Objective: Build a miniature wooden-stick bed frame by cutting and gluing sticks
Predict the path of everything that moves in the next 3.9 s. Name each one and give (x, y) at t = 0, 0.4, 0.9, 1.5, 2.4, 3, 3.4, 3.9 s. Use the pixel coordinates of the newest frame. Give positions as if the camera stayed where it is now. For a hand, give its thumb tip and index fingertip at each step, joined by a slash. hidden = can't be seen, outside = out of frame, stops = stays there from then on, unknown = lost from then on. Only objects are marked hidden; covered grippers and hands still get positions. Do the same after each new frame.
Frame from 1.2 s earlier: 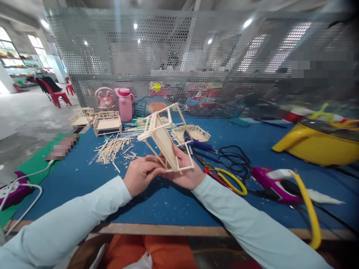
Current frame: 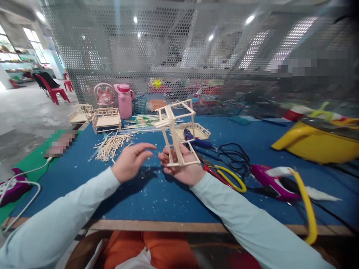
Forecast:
wooden-stick bed frame with open rails: (177, 134) (165, 141) (161, 141) (158, 153) (155, 149) (152, 146) (154, 144) (151, 144)
red and yellow handled scissors: (218, 172) (218, 172) (218, 172) (218, 172) (218, 172) (218, 172) (218, 172) (212, 167)
left hand: (148, 149)/(151, 147) (173, 169)/(175, 170) (165, 167)/(167, 172) (114, 166)/(119, 170) (115, 141)/(118, 135) (136, 154)/(136, 151) (143, 155)/(142, 153) (142, 155)/(140, 153)
right hand: (174, 141)/(168, 150) (171, 143)/(154, 144) (172, 144)/(159, 142) (166, 144)/(166, 157) (171, 157)/(174, 155) (168, 144)/(169, 133) (170, 154)/(164, 138) (207, 162)/(206, 161)

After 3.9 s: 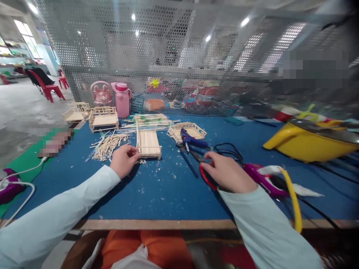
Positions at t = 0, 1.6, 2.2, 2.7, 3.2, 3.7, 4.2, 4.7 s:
red and yellow handled scissors: (206, 166) (217, 174) (214, 172) (212, 171) stops
blue-handled cutting pliers: (187, 155) (187, 155) (187, 155) (187, 155) (187, 155) (178, 158) (151, 154) (156, 155)
left hand: (139, 154)/(137, 152) (133, 147)/(129, 150) (134, 152)/(134, 150) (138, 157)/(137, 156) (138, 155)/(137, 153) (118, 152)/(124, 148) (162, 171)/(148, 143) (167, 157)/(161, 162)
right hand: (202, 161)/(201, 160) (217, 173)/(211, 166) (171, 144)/(162, 147) (268, 117)/(258, 108) unknown

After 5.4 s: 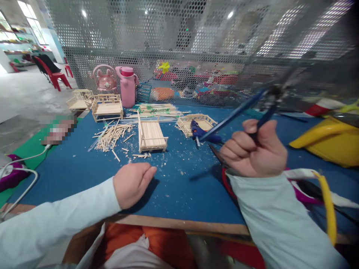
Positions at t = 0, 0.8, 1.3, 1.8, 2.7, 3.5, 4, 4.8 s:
red and yellow handled scissors: (225, 171) (225, 171) (225, 171) (225, 171) (225, 171) (235, 174) (217, 168) (175, 154)
blue-handled cutting pliers: (261, 106) (180, 140) (182, 140) (188, 146) (180, 145) (191, 154) stops
left hand: (151, 165)/(145, 179) (173, 161)/(170, 177) (126, 132)/(126, 133) (132, 128)/(131, 130) (165, 158)/(167, 159) (162, 159)/(161, 162) (161, 160)/(159, 164) (163, 156)/(159, 165)
right hand: (256, 118)/(244, 134) (183, 173)/(169, 153) (188, 169)/(169, 150) (189, 175)/(171, 153) (164, 153)/(165, 151) (232, 172)/(231, 173) unknown

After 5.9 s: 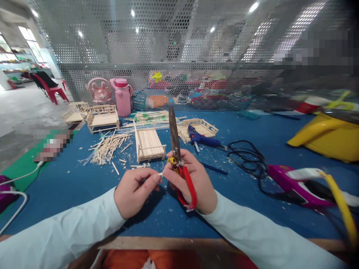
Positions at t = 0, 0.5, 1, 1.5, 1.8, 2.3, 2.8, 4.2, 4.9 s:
red and yellow handled scissors: (179, 164) (166, 178) (162, 178) (168, 175) (179, 165) (176, 167) (166, 178) (164, 181) (166, 173)
short wooden stick piece: (160, 174) (150, 158) (150, 157) (151, 159) (161, 177) (156, 174) (150, 161) (153, 164) (147, 159)
left hand: (158, 174)/(160, 185) (147, 157)/(150, 170) (148, 158)/(152, 170) (150, 161)/(150, 177) (162, 179)/(163, 188) (157, 167)/(157, 176) (147, 159)/(147, 179) (150, 163)/(149, 180) (146, 156)/(145, 174)
right hand: (163, 170)/(167, 158) (165, 192)/(153, 172) (161, 200)/(149, 174) (159, 179)/(159, 181) (162, 170)/(163, 162) (158, 172)/(162, 163) (163, 194)/(152, 173) (155, 191)/(155, 183) (158, 176)/(167, 186)

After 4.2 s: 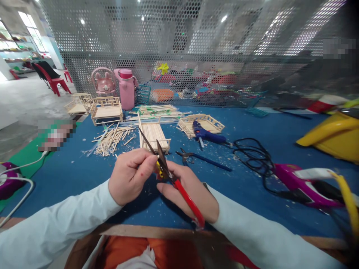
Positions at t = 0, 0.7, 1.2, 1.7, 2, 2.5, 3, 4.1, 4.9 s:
red and yellow handled scissors: (168, 174) (169, 167) (229, 192) (224, 175) (223, 173) (220, 168) stops
short wooden stick piece: (158, 157) (152, 152) (166, 175) (172, 182) (164, 165) (149, 150) (144, 147) (143, 146) hidden
left hand: (155, 156)/(154, 173) (151, 149)/(149, 166) (163, 173)/(159, 184) (170, 180)/(169, 188) (166, 165)/(163, 171) (134, 146)/(137, 142) (145, 151)/(145, 148) (143, 147)/(144, 148) (145, 148)/(145, 151)
right hand: (158, 184)/(158, 176) (162, 169)/(170, 179) (215, 196)/(235, 207) (221, 174)/(229, 180) (190, 166)/(185, 161) (151, 150)/(147, 151) (148, 148)/(143, 149) (148, 148)/(143, 145) (203, 127)/(193, 125)

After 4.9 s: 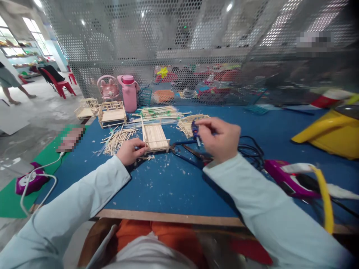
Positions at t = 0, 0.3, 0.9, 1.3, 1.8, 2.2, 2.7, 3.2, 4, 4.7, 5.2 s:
blue hot glue gun: (196, 132) (200, 133) (229, 113) (186, 145) (178, 147) (177, 148) (179, 150) (179, 150) (180, 148) (177, 146) (175, 145)
left hand: (147, 148)/(147, 151) (149, 147)/(148, 150) (150, 147)/(150, 149) (150, 147)/(145, 148) (148, 147)/(148, 149) (149, 147)/(148, 149) (148, 154)/(144, 151) (146, 148)/(145, 151) (141, 147)/(143, 144) (138, 160)/(139, 162) (144, 159)/(145, 160)
right hand: (197, 129)/(189, 127) (206, 139)/(197, 132) (218, 116)/(212, 121) (185, 151)/(179, 150) (178, 152)/(172, 149) (176, 153)/(170, 152) (178, 156)/(174, 155) (178, 156)/(173, 155) (179, 154)/(178, 160) (176, 150)/(175, 157) (176, 150)/(176, 159)

